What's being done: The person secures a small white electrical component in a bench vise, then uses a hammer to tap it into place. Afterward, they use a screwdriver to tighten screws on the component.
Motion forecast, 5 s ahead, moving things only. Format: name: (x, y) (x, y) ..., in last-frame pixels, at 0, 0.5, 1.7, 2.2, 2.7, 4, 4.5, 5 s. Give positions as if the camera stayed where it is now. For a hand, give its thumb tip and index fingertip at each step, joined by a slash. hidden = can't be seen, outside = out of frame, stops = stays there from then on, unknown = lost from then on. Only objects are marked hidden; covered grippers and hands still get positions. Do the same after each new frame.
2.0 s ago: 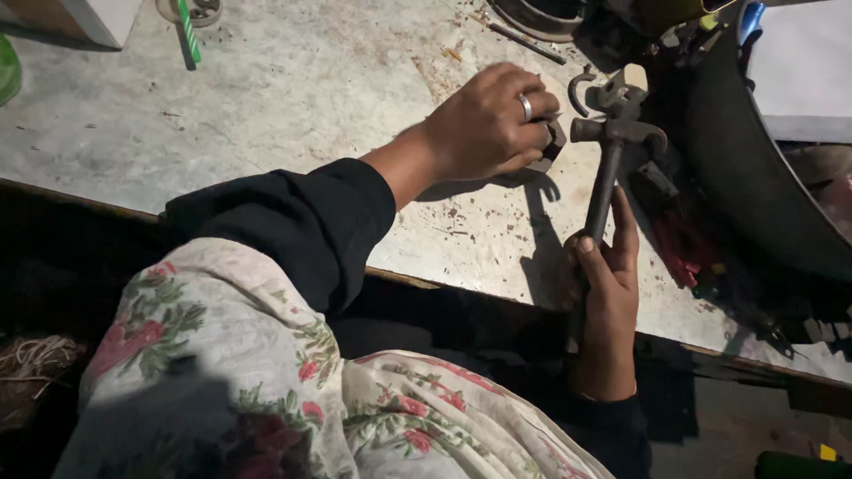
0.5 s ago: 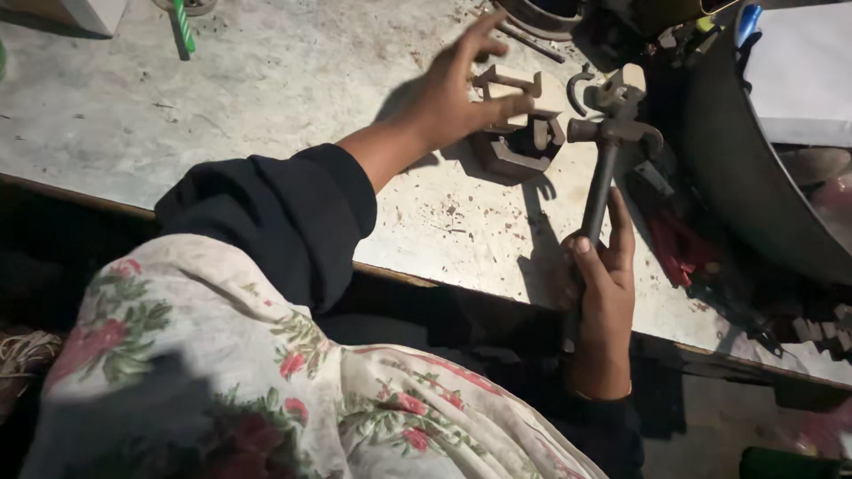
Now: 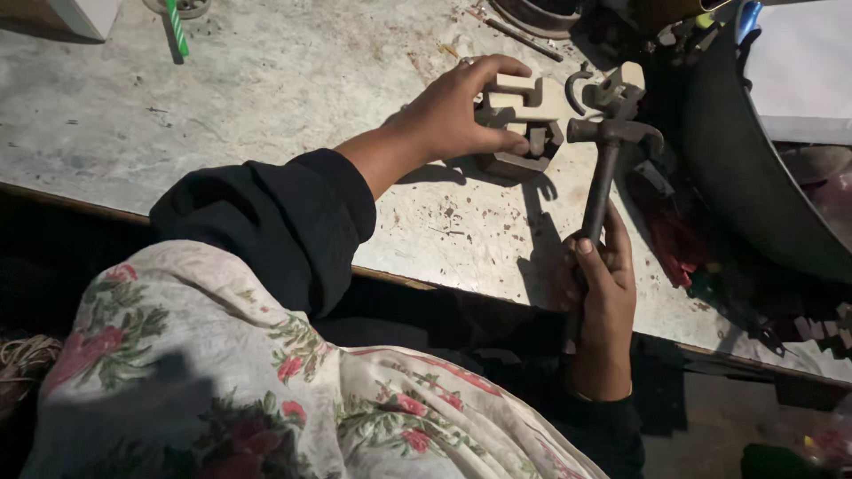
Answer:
claw hammer: (600, 186) (600, 187) (575, 189) (605, 186) stops
white ceramic fuse holder: (524, 104) (521, 106) (525, 106) (528, 109) (521, 112) (528, 107) (527, 98) (499, 45)
left hand: (524, 153)/(527, 72) (512, 157)/(530, 62) (509, 149)/(525, 78) (514, 161)/(526, 80) (511, 86)/(516, 48) (517, 108)/(496, 110) (512, 95)/(494, 79) (479, 42)/(469, 43)
right hand: (580, 243)/(602, 200) (582, 244)/(605, 201) (546, 244)/(588, 189) (585, 242)/(610, 197) stops

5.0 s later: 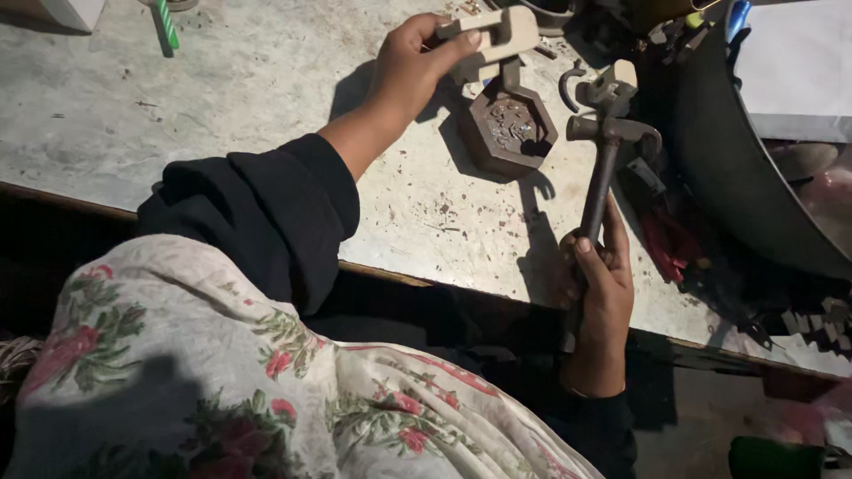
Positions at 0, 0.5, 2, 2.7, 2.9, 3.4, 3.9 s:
white ceramic fuse holder: (493, 43) (481, 35) (515, 70) (522, 57) (517, 64) (538, 44) (538, 47)
left hand: (472, 40)/(463, 40) (465, 34)/(456, 33) (484, 85)/(500, 39) (497, 64)/(514, 16) (502, 68)/(515, 8) (543, 46)/outside (548, 44)/outside

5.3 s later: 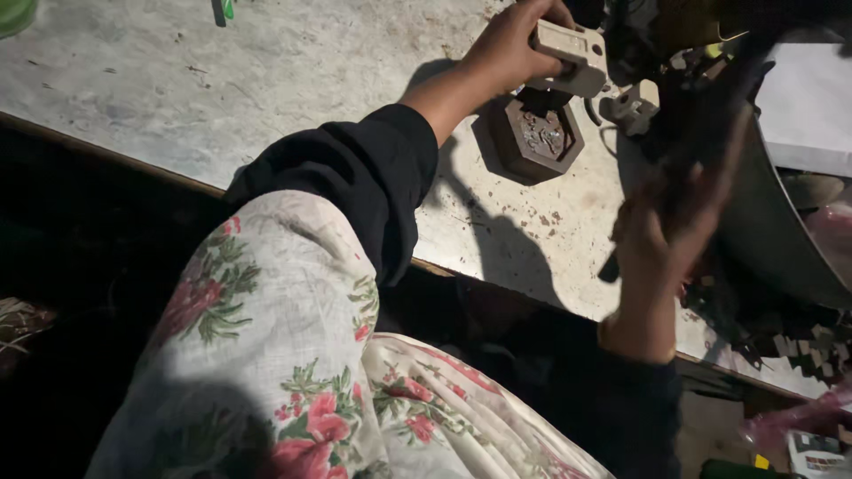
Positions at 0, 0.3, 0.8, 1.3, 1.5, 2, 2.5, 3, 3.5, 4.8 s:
claw hammer: (706, 126) (668, 113) (684, 121) (647, 154) (641, 168) (614, 182) (596, 176) (598, 178) (592, 175) (587, 176)
white ceramic fuse holder: (570, 57) (571, 66) (568, 65) (569, 66) (570, 65) (557, 62) (552, 62) (565, 65) (585, 72) (559, 67)
left hand: (578, 61)/(591, 11) (585, 67)/(593, 23) (580, 65)/(587, 21) (585, 65)/(585, 21) (580, 69)/(573, 23) (572, 66)/(554, 25) (565, 63)/(552, 27) (569, 75)/(559, 39) (587, 79)/(594, 29) (555, 78)/(535, 43)
right hand: (634, 189)/(708, 127) (634, 190)/(694, 112) (643, 189)/(717, 116) (620, 190)/(675, 139) (614, 210)/(658, 172) (594, 226)/(634, 186) (575, 226)/(612, 179) (575, 228)/(613, 180) (573, 228)/(606, 180) (569, 224)/(599, 178)

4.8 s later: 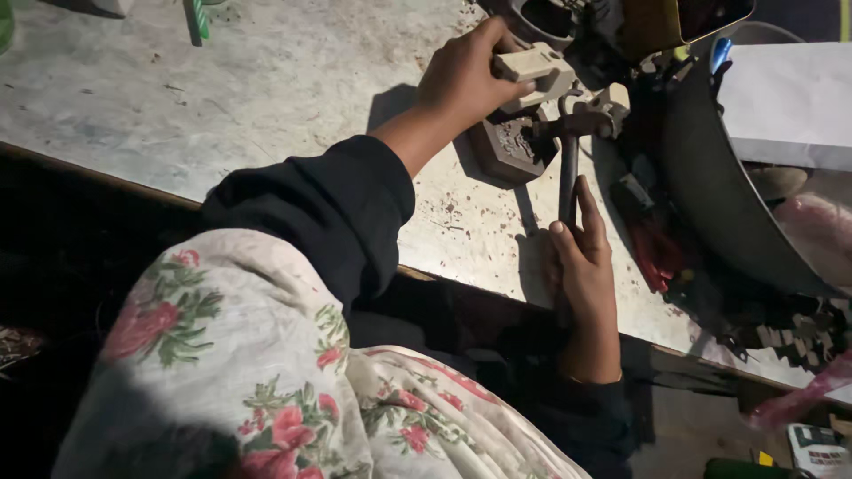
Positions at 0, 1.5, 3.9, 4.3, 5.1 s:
left hand: (532, 86)/(510, 53) (559, 74)/(527, 44) (591, 106)/(561, 28) (583, 104)/(556, 47) (571, 73)/(544, 43)

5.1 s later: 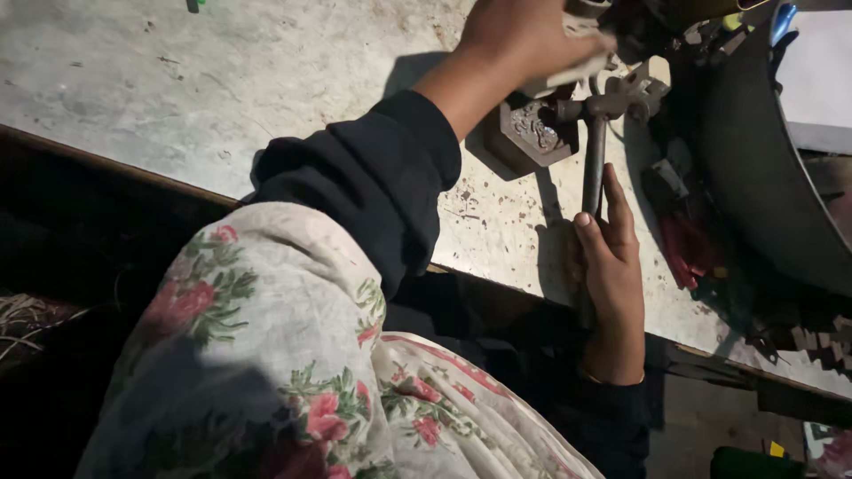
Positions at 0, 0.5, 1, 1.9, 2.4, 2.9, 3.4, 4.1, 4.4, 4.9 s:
claw hammer: (594, 162) (593, 165) (607, 170) (620, 172) stops
white ceramic fuse holder: (570, 60) (540, 43) (551, 52) (528, 82) (571, 75) (574, 77) (561, 92) (563, 95) (565, 93) (566, 78)
left hand: (603, 45)/(575, 11) (569, 3)/(529, 34) (578, 25)/(539, 32) (600, 77)/(585, 17) (570, 120)/(588, 42) (557, 125)/(594, 42) (544, 130)/(571, 77) (555, 120)/(578, 86) (538, 109)/(594, 77) (532, 95)/(592, 40)
right hand: (579, 218)/(608, 168) (580, 218)/(606, 170) (603, 223)/(615, 181) stops

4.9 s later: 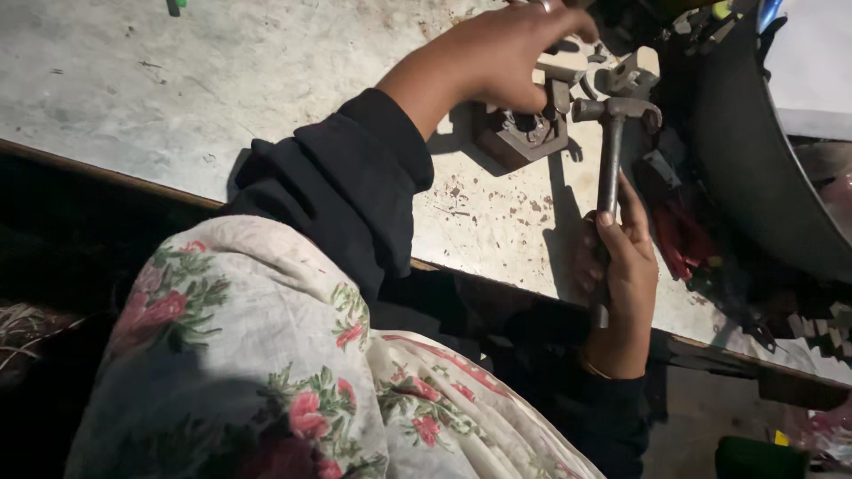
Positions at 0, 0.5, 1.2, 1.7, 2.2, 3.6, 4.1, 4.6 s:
white ceramic fuse holder: (556, 72) (557, 75) (561, 71) (537, 100) (533, 106) (542, 105) (542, 93) (539, 104)
left hand: (523, 90)/(582, 33) (541, 106)/(584, 44) (572, 105)/(589, 26) (594, 85)/(575, 63) (590, 78)/(560, 70) (538, 112)/(562, 33) (542, 83)/(573, 22) (550, 76)/(586, 47)

